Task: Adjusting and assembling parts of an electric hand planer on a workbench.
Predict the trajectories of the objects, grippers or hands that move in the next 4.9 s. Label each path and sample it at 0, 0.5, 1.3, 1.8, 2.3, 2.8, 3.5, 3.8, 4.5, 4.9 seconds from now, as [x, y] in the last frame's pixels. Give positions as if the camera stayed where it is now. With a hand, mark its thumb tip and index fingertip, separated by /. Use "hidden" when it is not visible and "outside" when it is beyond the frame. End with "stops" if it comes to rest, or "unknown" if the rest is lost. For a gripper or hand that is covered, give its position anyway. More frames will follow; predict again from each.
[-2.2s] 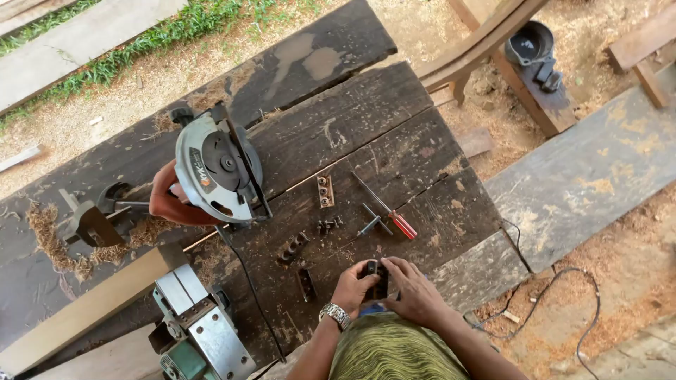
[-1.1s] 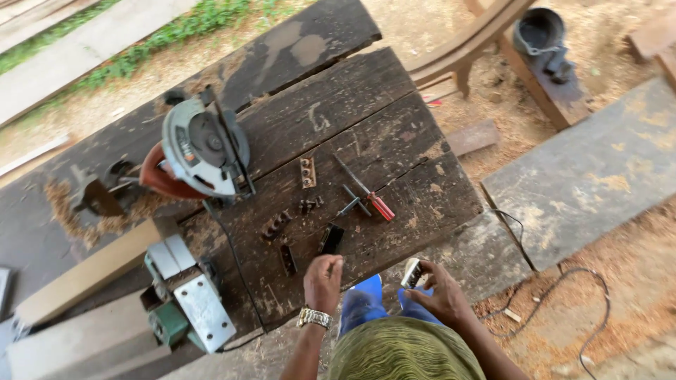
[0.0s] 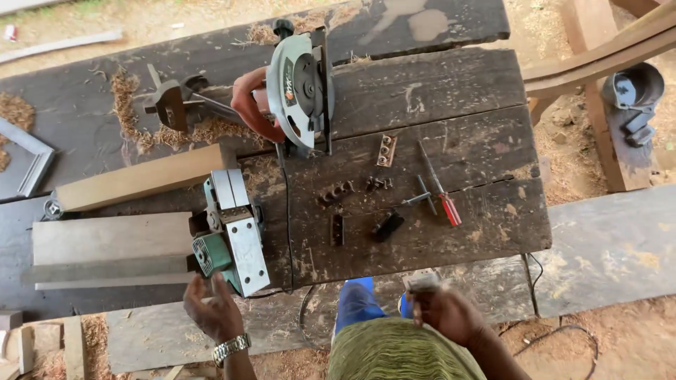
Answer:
green and silver electric hand planer: [232, 229] [220, 237] [240, 264] [298, 327] [366, 323] [372, 313] [376, 322] [377, 313] stops
planer blade with metal holder: [421, 282] [375, 270] [391, 279] [406, 294] [436, 313] [413, 322] [407, 320] [402, 322] [395, 333] [396, 334]
left hand: [216, 274]/[197, 278] [218, 259]/[198, 259] [240, 283]/[226, 278] [289, 348]/[285, 328] [349, 338]/[342, 317] [353, 323]/[355, 306] [349, 333]/[331, 318] [378, 337]/[387, 336] [370, 333]/[373, 339] [370, 336]/[376, 336]
right hand: [450, 275]/[410, 289] [362, 291]/[395, 258] [380, 298]/[412, 263] [398, 319]/[422, 278] [429, 340]/[456, 301] [400, 338]/[432, 315] [395, 333]/[423, 314] [392, 340]/[423, 316] [416, 337]/[417, 330] [415, 340]/[419, 331]

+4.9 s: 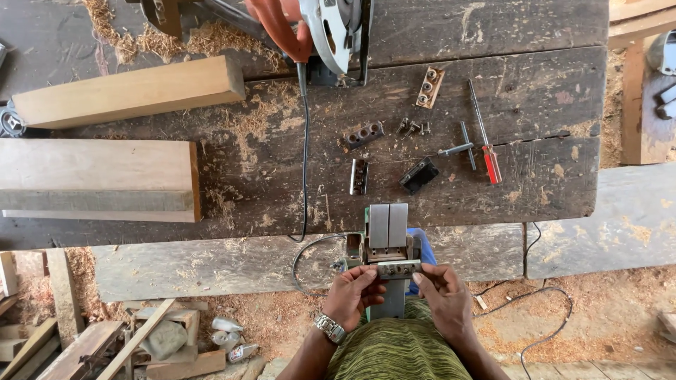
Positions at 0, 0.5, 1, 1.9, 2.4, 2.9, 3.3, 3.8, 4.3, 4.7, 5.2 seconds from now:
planer blade with metal holder: [398, 270] [407, 268] [410, 269] [393, 274] [381, 270] [362, 262] [366, 264] [378, 270] [385, 261] stops
left hand: [371, 271]/[377, 271] [377, 275]/[385, 267] [384, 276]/[389, 268] [367, 282]/[369, 277] [360, 284]/[361, 275] [347, 280]/[349, 274] [348, 277]/[350, 272] [358, 281]/[358, 273] [367, 269]/[363, 262] [368, 265]/[365, 259] [365, 269]/[365, 257]
right hand: [419, 278]/[422, 269] [426, 282]/[432, 272] [430, 287]/[438, 273] [415, 282]/[418, 272] [401, 274]/[404, 261] [378, 262]/[378, 248] [386, 270]/[386, 256] [399, 278]/[402, 264] [402, 273]/[404, 272] [402, 267]/[405, 266] [402, 263]/[405, 261]

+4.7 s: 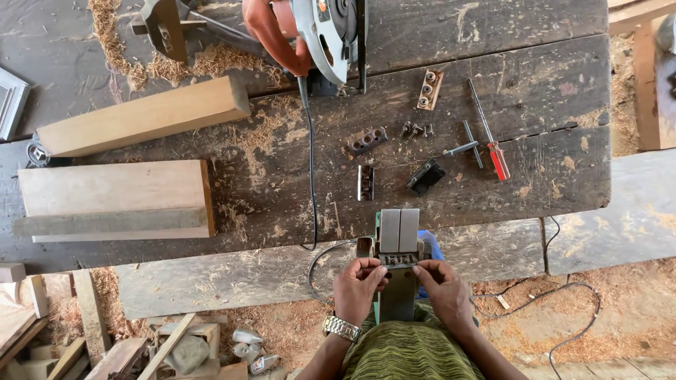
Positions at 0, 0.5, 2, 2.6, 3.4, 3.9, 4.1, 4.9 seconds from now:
left hand: [383, 268]/[380, 263] [380, 273]/[380, 260] [378, 276]/[380, 260] [377, 275]/[378, 260] [382, 268]/[353, 243] [372, 264]/[360, 245] [365, 259]/[351, 244] [360, 253]/[343, 227]
right hand: [417, 269]/[420, 268] [418, 265]/[420, 263] [416, 273]/[418, 260] [418, 273]/[419, 258] [434, 253]/[445, 240] [424, 238]/[413, 232] [417, 233]/[411, 228] [414, 245]/[419, 223]

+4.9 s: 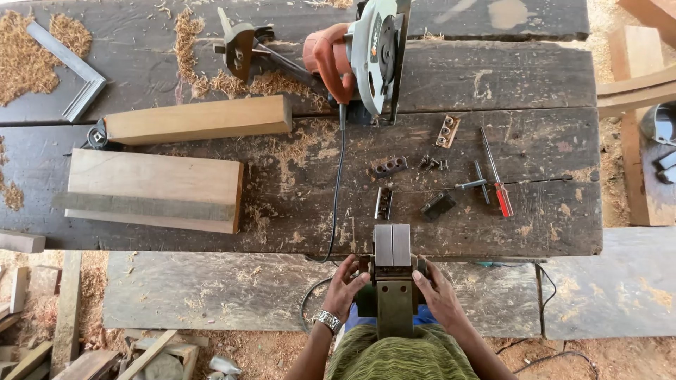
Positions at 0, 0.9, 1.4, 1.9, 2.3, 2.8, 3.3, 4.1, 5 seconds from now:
dark metal clamp plate with holes: [389, 167] [389, 167] [389, 167] [389, 167] [389, 167] [389, 167] [389, 167] [393, 159] [474, 213]
left hand: [366, 275]/[351, 255] [368, 276]/[351, 254] [366, 279]/[351, 265] [376, 263]/[354, 250] [376, 271]/[351, 259] [377, 272]/[350, 258] [376, 272]/[350, 258] [373, 268]/[351, 256] [370, 263]/[350, 253]
right hand: [417, 272]/[422, 257] [416, 287]/[416, 275] [443, 261]/[443, 274] unknown

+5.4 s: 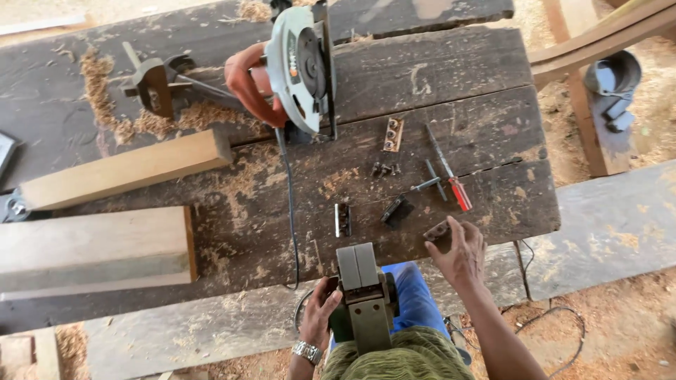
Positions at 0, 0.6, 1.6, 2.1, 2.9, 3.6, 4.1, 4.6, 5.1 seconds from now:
dark metal clamp plate with holes: [437, 230] [375, 306] [361, 293] stops
small metal bolt: hidden hidden [396, 169] [396, 169] [396, 169] [392, 171] [385, 271] [373, 297] [370, 300]
left hand: [337, 295]/[325, 279] [348, 324]/[338, 328] [347, 303]/[342, 297] [348, 292]/[333, 280] [349, 295]/[336, 276] [344, 295]/[336, 277] [344, 295]/[335, 275] [342, 290]/[337, 272] [342, 289]/[338, 271]
right hand: [428, 248]/[453, 217] [374, 331]/[384, 295] [383, 304]/[376, 290] [386, 304]/[374, 290] [395, 278]/[389, 268] [398, 172]/[399, 167] [393, 263]/[388, 261] [380, 296]/[379, 288] [378, 296]/[377, 289]

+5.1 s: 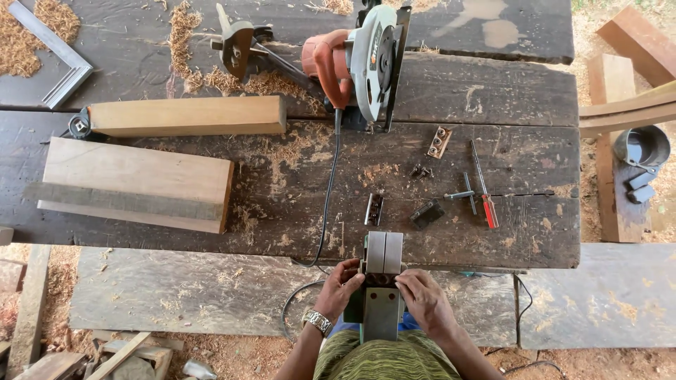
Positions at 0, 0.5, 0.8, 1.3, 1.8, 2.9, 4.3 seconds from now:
left hand: [362, 275]/[358, 261] [363, 276]/[359, 262] [364, 276]/[359, 262] [365, 275]/[359, 261] [367, 277]/[359, 262] [377, 289]/[358, 274] [367, 268]/[345, 246]

